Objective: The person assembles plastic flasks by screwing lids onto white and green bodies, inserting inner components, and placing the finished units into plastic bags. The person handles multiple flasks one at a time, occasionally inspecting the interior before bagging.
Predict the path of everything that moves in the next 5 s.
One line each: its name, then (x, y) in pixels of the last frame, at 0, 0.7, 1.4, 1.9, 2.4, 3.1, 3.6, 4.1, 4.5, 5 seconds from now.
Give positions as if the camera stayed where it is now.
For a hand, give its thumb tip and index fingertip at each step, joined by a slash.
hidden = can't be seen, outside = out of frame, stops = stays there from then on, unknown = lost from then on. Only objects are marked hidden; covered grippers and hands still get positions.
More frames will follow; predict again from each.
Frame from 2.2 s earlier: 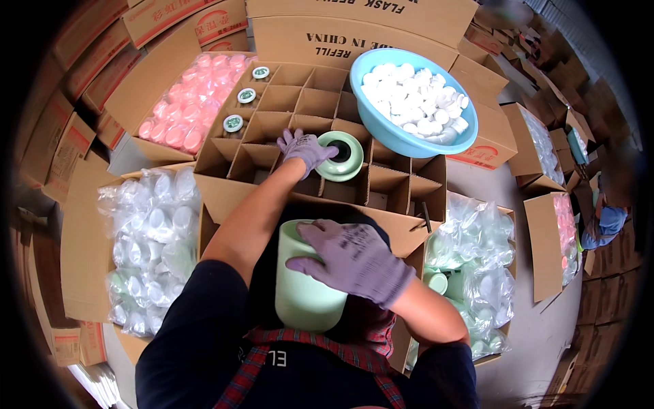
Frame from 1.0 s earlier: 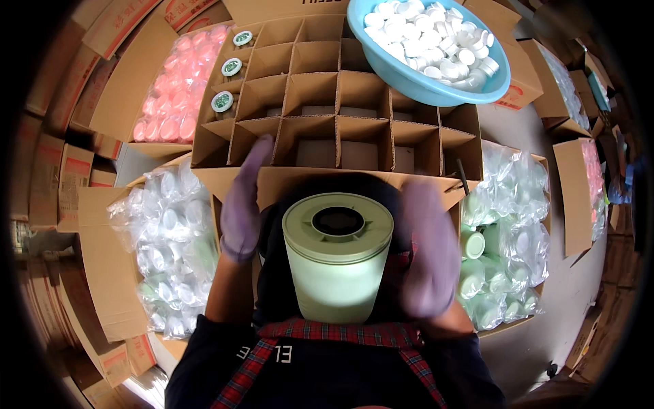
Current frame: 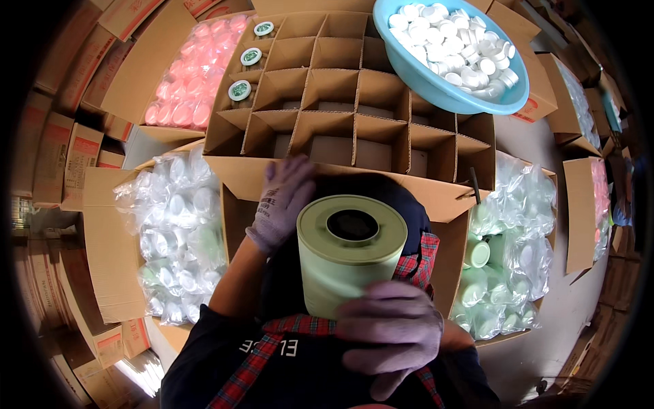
pale green flask with handle: (348, 266) (345, 282) (377, 337) (356, 330) (352, 337) (361, 340) (365, 325) (346, 279) (346, 281) (355, 299)
round green base cap with black center: (353, 227) (340, 249) (399, 336) (369, 331) (379, 347) (406, 347) (409, 329) (362, 229) (359, 231) (365, 245)
small metal pronged wrench: (472, 188) (472, 188) (467, 191) (441, 328) (385, 371) (421, 343) (425, 324) (450, 183) (449, 186) (472, 195)
left hand: (303, 195)/(313, 172) (324, 189)/(339, 170) (339, 309)/(355, 293) (382, 279)/(390, 281) (401, 308)/(407, 309) (406, 291)/(393, 284) (391, 264)/(382, 261) (302, 209)/(311, 233) (302, 219)/(311, 233) (301, 220)/(313, 234)
right hand: (368, 369)/(367, 288) (377, 283)/(355, 262) (472, 153)/(484, 149) (466, 319)/(462, 307) (411, 388)/(391, 381) (411, 347)/(422, 338) (427, 325)/(434, 316) (456, 171)/(461, 160) (460, 174)/(468, 157) (389, 261)/(382, 240)

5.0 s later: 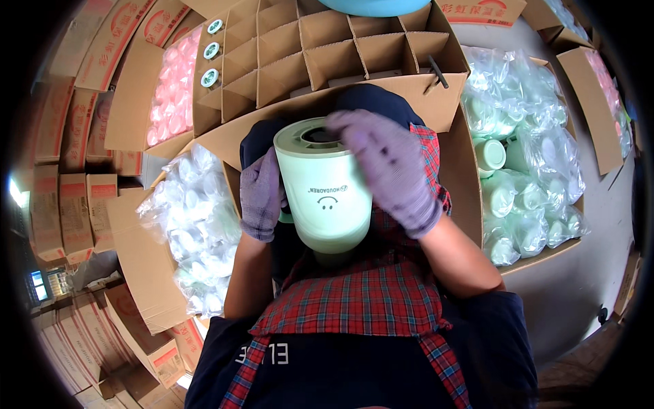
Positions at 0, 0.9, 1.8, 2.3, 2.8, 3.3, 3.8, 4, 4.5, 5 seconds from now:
pale green flask with handle: (326, 192) (332, 194) (356, 231) (326, 190) (317, 192) (322, 187) (324, 186) (324, 184) (313, 185) (310, 188)
round green base cap with black center: (320, 136) (332, 150) (359, 224) (325, 126) (308, 134) (317, 128) (304, 129) (313, 128) (291, 133) (279, 138)
left hand: (271, 146)/(291, 159) (271, 166)/(286, 165) (280, 233)/(287, 206) (268, 141)/(286, 140) (271, 149)/(287, 142) (269, 158)/(280, 140) (264, 183)/(278, 166) (284, 198)/(272, 164) (275, 212)/(264, 178) (282, 214)/(269, 206)
right hand: (345, 140)/(335, 126) (394, 150)/(370, 137) (427, 228)/(398, 204) (376, 141)/(364, 120) (358, 144)/(354, 127) (369, 137)/(359, 122) (369, 171)/(374, 139) (360, 199)/(366, 157) (342, 189)/(341, 132) (325, 190)/(323, 130)

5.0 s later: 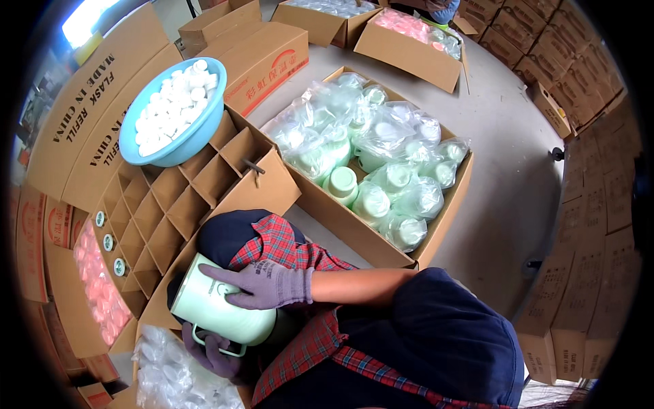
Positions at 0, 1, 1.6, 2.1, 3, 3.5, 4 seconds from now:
pale green flask with handle: (225, 304) (224, 301) (232, 308) (291, 313) (280, 304) (273, 307) (217, 314)
round green base cap with black center: (185, 282) (185, 280) (234, 294) (283, 303) (275, 286) (267, 285) (179, 299)
left hand: (220, 331)/(209, 330) (216, 332)/(208, 326) (207, 328)/(197, 317) (274, 365)/(254, 303) (303, 337)/(249, 303) (277, 334)/(227, 302) (201, 339)/(192, 323)
right hand: (235, 299)/(207, 261) (215, 298)/(199, 263) (191, 297)/(187, 290) (328, 358)/(274, 361) (289, 325)/(246, 288) (290, 329)/(248, 296) (244, 296)/(215, 282)

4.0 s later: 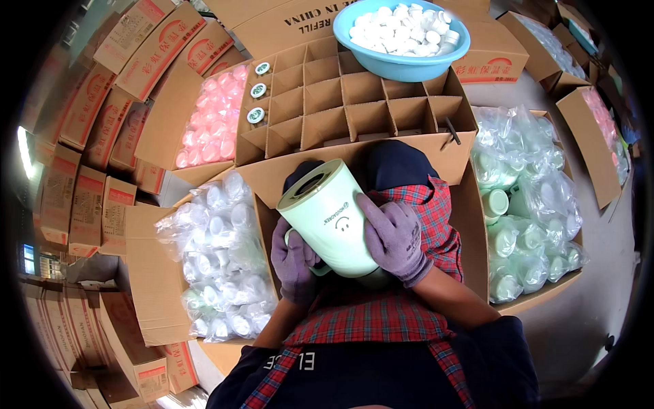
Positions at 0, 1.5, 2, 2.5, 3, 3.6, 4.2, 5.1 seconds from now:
pale green flask with handle: (334, 222) (349, 232) (356, 238) (361, 239) (346, 221) (356, 225) stops
round green base cap with black center: (310, 183) (333, 216) (355, 233) (359, 235) (328, 172) (342, 171) stops
left hand: (294, 231)/(295, 211) (354, 296)/(364, 274) (365, 313)/(398, 289) (371, 311)/(405, 285) (309, 239)/(313, 218) (310, 228)/(311, 206) stops
right hand: (375, 225)/(366, 194) (386, 215)/(375, 202) (398, 210)/(383, 205) (400, 208)/(386, 203) (390, 225)/(384, 204) (395, 234)/(390, 204) stops

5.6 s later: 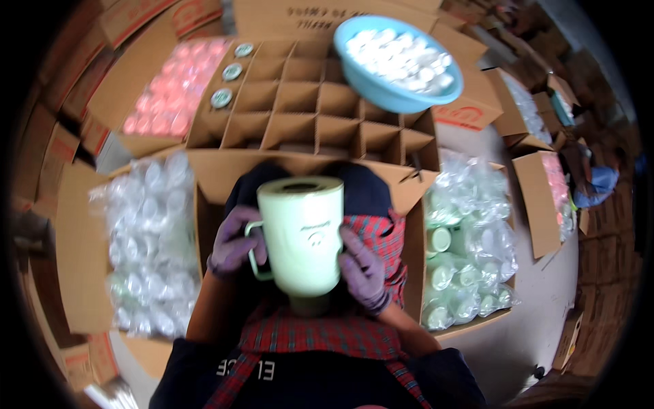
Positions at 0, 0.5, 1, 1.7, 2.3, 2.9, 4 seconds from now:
pale green flask with handle: (304, 241) (298, 237) (301, 237) (381, 209) (418, 196) (442, 211) (487, 208)
round green base cap with black center: (299, 186) (293, 182) (298, 183) (393, 168) (390, 156) (418, 155) (475, 158)
left hand: (251, 242)/(259, 219) (246, 235)/(253, 211) (247, 229)/(258, 211) (397, 327)/(429, 286) (388, 253)/(410, 244) (381, 225)/(384, 211) (392, 248)/(393, 234)
right hand: (342, 256)/(342, 230) (334, 252)/(334, 225) (328, 267)/(336, 229) (369, 282)/(412, 254) (403, 245)/(428, 252) (393, 244)/(419, 256) (452, 232)/(469, 238)

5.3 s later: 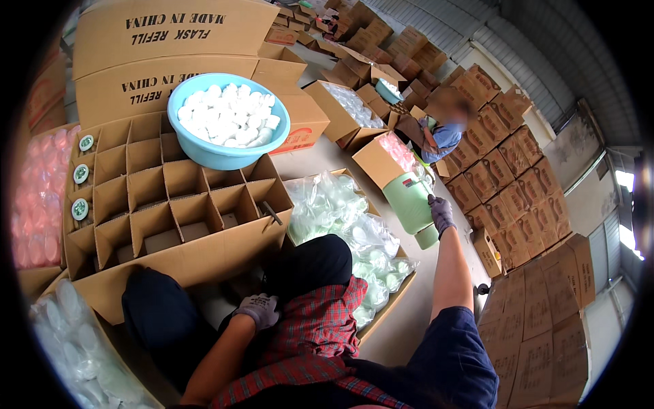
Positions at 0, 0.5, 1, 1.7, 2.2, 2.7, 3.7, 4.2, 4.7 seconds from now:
pale green flask with handle: (412, 208) (425, 197) (429, 192) (315, 218) (323, 285) (418, 299) (397, 347) stops
left hand: (279, 311)/(274, 299) (280, 312)/(274, 301) (280, 313)/(274, 299) (255, 267)/(250, 240) (240, 264)/(274, 260) (242, 267)/(250, 270) (198, 299)/(200, 296) (365, 360)/(385, 335) outside/(420, 398)
right hand: (428, 194)/(429, 201) (441, 189)/(443, 193) (447, 182)/(448, 186) (350, 241)/(354, 222) (272, 328)/(288, 300) (417, 306)/(421, 305) (364, 356)/(364, 356) (355, 365)/(354, 362) (334, 319)/(333, 309)

